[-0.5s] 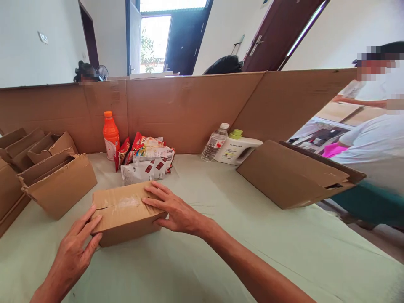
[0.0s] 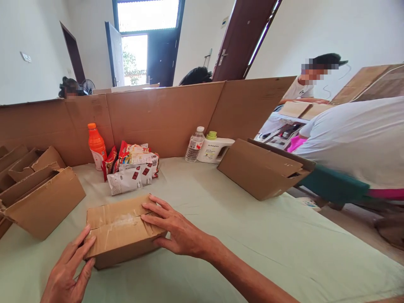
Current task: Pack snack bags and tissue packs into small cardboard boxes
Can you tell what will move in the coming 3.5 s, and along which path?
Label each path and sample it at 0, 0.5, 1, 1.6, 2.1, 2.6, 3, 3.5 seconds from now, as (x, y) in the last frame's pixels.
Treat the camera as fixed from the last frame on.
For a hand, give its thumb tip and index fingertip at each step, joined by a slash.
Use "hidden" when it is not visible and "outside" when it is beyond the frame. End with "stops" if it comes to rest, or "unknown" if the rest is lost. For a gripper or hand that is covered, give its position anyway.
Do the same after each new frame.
taped cardboard box of tissue packs: (124, 231) (161, 219) outside outside (251, 226) stops
long brown cardboard box: (44, 202) (44, 202) (44, 202) (44, 202) (44, 202) (44, 202) (44, 210) (122, 248)
left hand: (89, 257)/(96, 236) (137, 232)/(147, 217) (291, 208)/(311, 212) (281, 204)/(317, 198) (109, 242)/(113, 229) (27, 233)/(20, 214) (42, 216)/(49, 214) (70, 291)/(83, 292)
right hand: (159, 240)/(141, 220) (201, 240)/(189, 212) outside outside unknown

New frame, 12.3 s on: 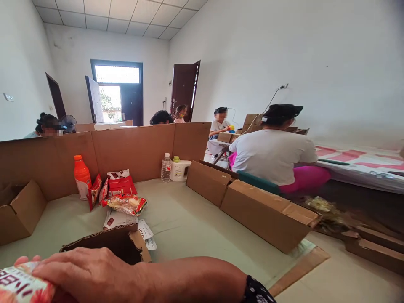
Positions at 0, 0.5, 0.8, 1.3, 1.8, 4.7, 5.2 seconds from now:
long brown cardboard box: (110, 248) (110, 248) (110, 248) (110, 248) (96, 283) hidden hidden
red snack bag: hidden hidden (28, 289) (120, 214) (109, 287) outside outside

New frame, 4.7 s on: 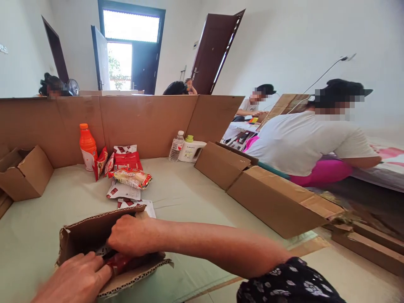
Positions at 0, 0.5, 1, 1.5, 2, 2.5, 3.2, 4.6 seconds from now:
long brown cardboard box: hidden hidden hidden (119, 256) (118, 257) (118, 257) (119, 260) (115, 266)
white snack pouch: (139, 207) (139, 207) (137, 206) (140, 200) (100, 249) (91, 239) stops
white snack pouch: (124, 191) (124, 191) (124, 191) (124, 191) (124, 191) (124, 191) (120, 195) (100, 247)
right hand: (116, 255)/(120, 250) (158, 213)/(146, 205) (154, 217)/(143, 213) (169, 206)/(161, 211) (124, 245)/(123, 249) (142, 194)/(138, 195) (129, 197)/(124, 196) (125, 245)/(118, 247)

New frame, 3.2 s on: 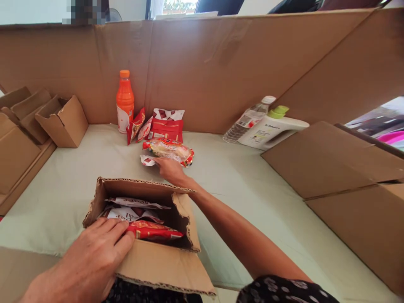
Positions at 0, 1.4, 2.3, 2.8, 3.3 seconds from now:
white snack pouch: (149, 161) (128, 207) (127, 206) (119, 211) (124, 214)
left hand: (106, 258)/(133, 240) (97, 258)/(123, 246) (94, 252)/(123, 239) unknown
right hand: (159, 165)/(152, 162) (152, 214)/(143, 212) (142, 214)/(143, 213) (132, 224)/(117, 207) (147, 224)/(131, 206)

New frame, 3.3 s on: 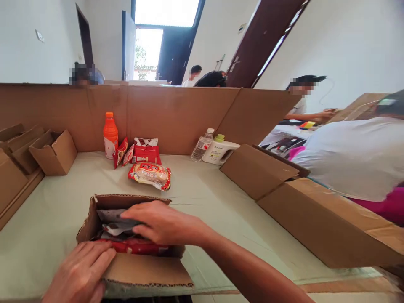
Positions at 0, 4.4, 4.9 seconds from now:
long brown cardboard box: (133, 238) (248, 171) (240, 166)
right hand: (140, 233)/(125, 220) (252, 177)/(259, 164) (226, 173)/(231, 162)

